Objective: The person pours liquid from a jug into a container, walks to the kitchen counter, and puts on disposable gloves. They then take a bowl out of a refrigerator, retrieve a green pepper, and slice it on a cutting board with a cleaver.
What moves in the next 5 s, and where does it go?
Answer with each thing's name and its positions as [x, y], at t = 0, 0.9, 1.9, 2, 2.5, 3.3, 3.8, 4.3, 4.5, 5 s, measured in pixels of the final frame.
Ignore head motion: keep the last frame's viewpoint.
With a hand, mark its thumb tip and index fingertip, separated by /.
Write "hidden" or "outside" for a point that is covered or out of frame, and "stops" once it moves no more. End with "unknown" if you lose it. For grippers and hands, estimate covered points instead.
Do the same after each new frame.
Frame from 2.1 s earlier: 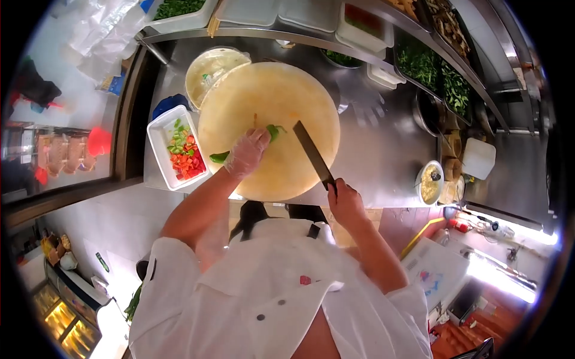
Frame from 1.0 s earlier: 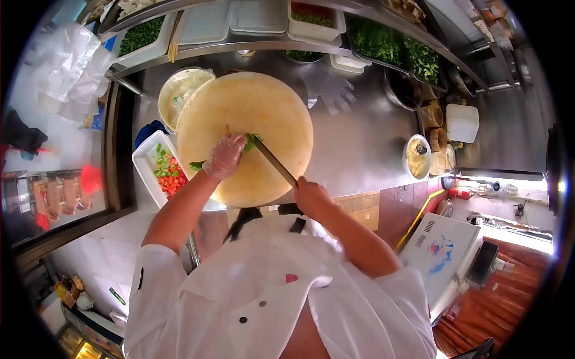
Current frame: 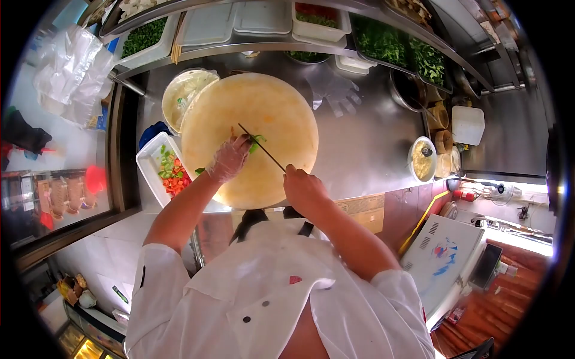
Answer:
cleaver: [262, 148] [309, 176] [316, 175] [313, 173] [302, 175] [281, 180] [269, 188] [264, 186] [260, 186] [248, 188]
long green pepper: [229, 157] [239, 157] [250, 171] stops
left hand: [245, 152]/[251, 141] [258, 123]/[257, 118] [273, 185]/[272, 161] [273, 185]/[272, 161] [273, 186]/[272, 163] [273, 187]/[272, 163] [272, 190]/[272, 164] [227, 190]/[224, 170] stops
right hand: [289, 180]/[294, 179] [322, 204]/[328, 207] [328, 194]/[333, 198] [325, 193]/[330, 196] [312, 195]/[319, 198] [287, 201]/[293, 206] [272, 207]/[276, 208] [271, 207]/[277, 212] [266, 207]/[273, 213] [252, 207]/[260, 212]

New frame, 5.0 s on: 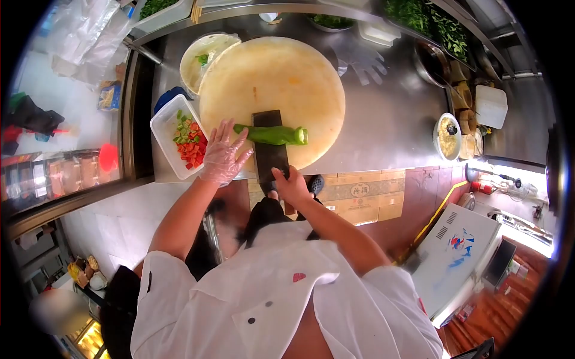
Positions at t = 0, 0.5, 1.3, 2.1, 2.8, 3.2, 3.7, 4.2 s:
cleaver: [270, 151] [253, 145] [244, 156] [285, 159] [316, 160] [355, 159] [370, 119] [356, 124]
long green pepper: [272, 136] [275, 135] [262, 130] [242, 104] [249, 90] [288, 88] [309, 86] [280, 90]
left hand: [249, 151]/[246, 130] [248, 150]/[242, 128] [243, 142]/[245, 132] [229, 132]/[232, 121] [227, 96]/[225, 92] [284, 98]/[280, 93] [292, 96]/[288, 97] [287, 107]/[286, 99]
right hand: [274, 170]/[283, 178] [252, 166]/[263, 173] [247, 175]/[257, 182] [294, 190]/[301, 196] [323, 189]/[331, 195] [360, 186]/[363, 194] [383, 143]/[388, 151] [366, 150]/[373, 158]

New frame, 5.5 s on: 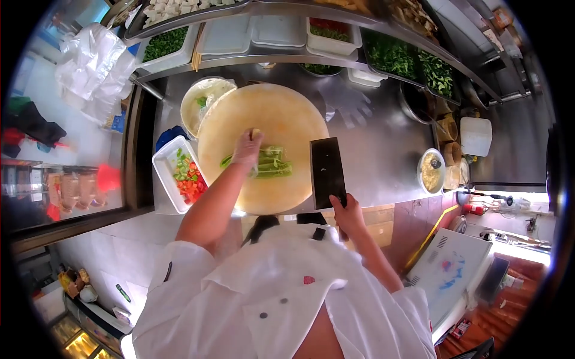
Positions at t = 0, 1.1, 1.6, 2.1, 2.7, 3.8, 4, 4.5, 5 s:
cleaver: [327, 173] [250, 120] [285, 127] [345, 172] [333, 167] [341, 182] [333, 181] stops
long green pepper: [262, 153] [262, 153] [262, 153] [248, 142] stops
left hand: [262, 133]/[259, 134] [232, 112]/[230, 94] [218, 128]/[216, 123] [264, 148]/[270, 141] [184, 146]/[181, 144] [288, 174]/[287, 171] [259, 156]/[256, 155] [175, 110]/[174, 106] [256, 174]/[261, 165]
right hand: [332, 197]/[338, 205] [259, 138]/[266, 142] [297, 150]/[302, 155] [347, 197]/[349, 203] [339, 192]/[342, 198] [339, 206]/[342, 207] [331, 206]/[334, 207] [337, 202]/[344, 205] [337, 203]/[343, 207]

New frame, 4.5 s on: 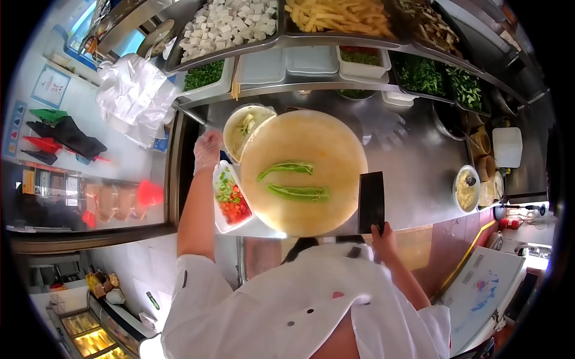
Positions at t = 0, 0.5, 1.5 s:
green pepper half: [298, 192] [300, 191] [206, 164]
left hand: [217, 137]/[217, 132] [296, 198]/[301, 190] [208, 177]/[208, 172]

